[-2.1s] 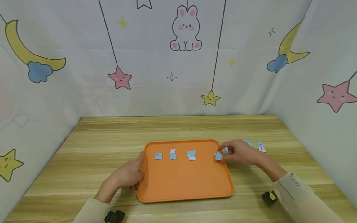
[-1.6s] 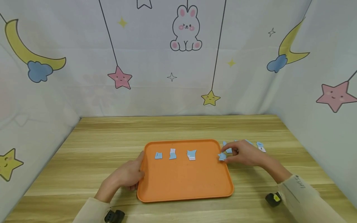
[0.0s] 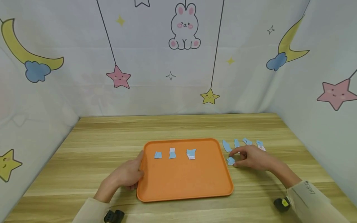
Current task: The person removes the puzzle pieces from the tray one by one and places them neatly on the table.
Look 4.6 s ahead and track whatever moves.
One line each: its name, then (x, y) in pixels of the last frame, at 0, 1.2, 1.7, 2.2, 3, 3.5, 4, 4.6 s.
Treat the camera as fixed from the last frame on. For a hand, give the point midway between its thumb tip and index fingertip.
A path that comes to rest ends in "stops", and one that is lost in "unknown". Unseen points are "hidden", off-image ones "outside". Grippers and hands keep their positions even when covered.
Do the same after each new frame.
right hand: (227, 160) (219, 152) (209, 150) (199, 151) (190, 154) stops

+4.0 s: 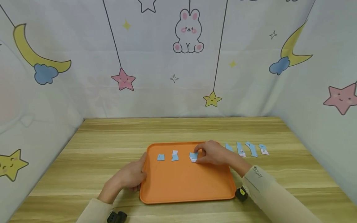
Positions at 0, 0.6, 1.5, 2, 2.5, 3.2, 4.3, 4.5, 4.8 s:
wide blue and white puzzle piece: (194, 157) (196, 157) (199, 157) (203, 158) (209, 160) (217, 160) (234, 161) (239, 162) (242, 162)
right hand: (192, 157) (193, 157) (197, 157) (201, 158) (207, 160) (215, 161) (232, 161) (236, 161) (239, 162)

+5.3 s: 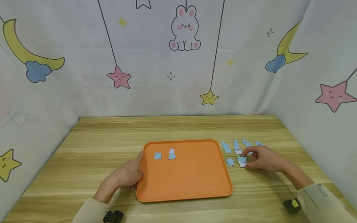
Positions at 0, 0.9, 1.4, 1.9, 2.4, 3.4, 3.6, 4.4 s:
right hand: (239, 161) (237, 158) (231, 151) (223, 148) (216, 147) (197, 146) (194, 146) (183, 148)

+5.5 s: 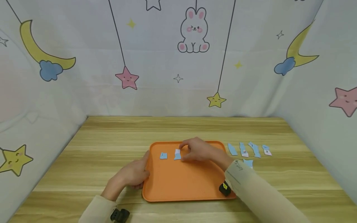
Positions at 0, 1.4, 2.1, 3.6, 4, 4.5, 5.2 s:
narrow blue and white puzzle piece: (178, 155) (181, 154) (190, 154) (207, 156) (211, 156) (217, 157) (229, 158)
right hand: (177, 154) (178, 153) (186, 153) (203, 155) (208, 156) (214, 156) (225, 157)

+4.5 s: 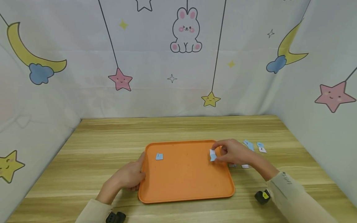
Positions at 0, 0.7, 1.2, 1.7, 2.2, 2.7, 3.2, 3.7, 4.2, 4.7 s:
narrow blue and white puzzle piece: (213, 155) (224, 156) (232, 159) (239, 161) (245, 161) (251, 161) (256, 163) stops
right hand: (209, 155) (220, 156) (229, 158) (235, 160) (241, 160) (247, 160) (251, 162) (252, 162) (250, 159) (238, 154)

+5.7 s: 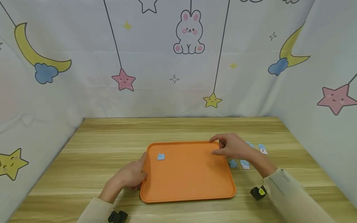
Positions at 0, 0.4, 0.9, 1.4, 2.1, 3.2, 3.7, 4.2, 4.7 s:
square blue puzzle piece: (161, 157) (161, 157) (161, 157) (161, 157) (161, 156) (172, 153) (185, 152) (196, 152) (210, 153)
right hand: (207, 148) (195, 149) (182, 152) (171, 154) (161, 157) (171, 154) (184, 152) (195, 153) (208, 154)

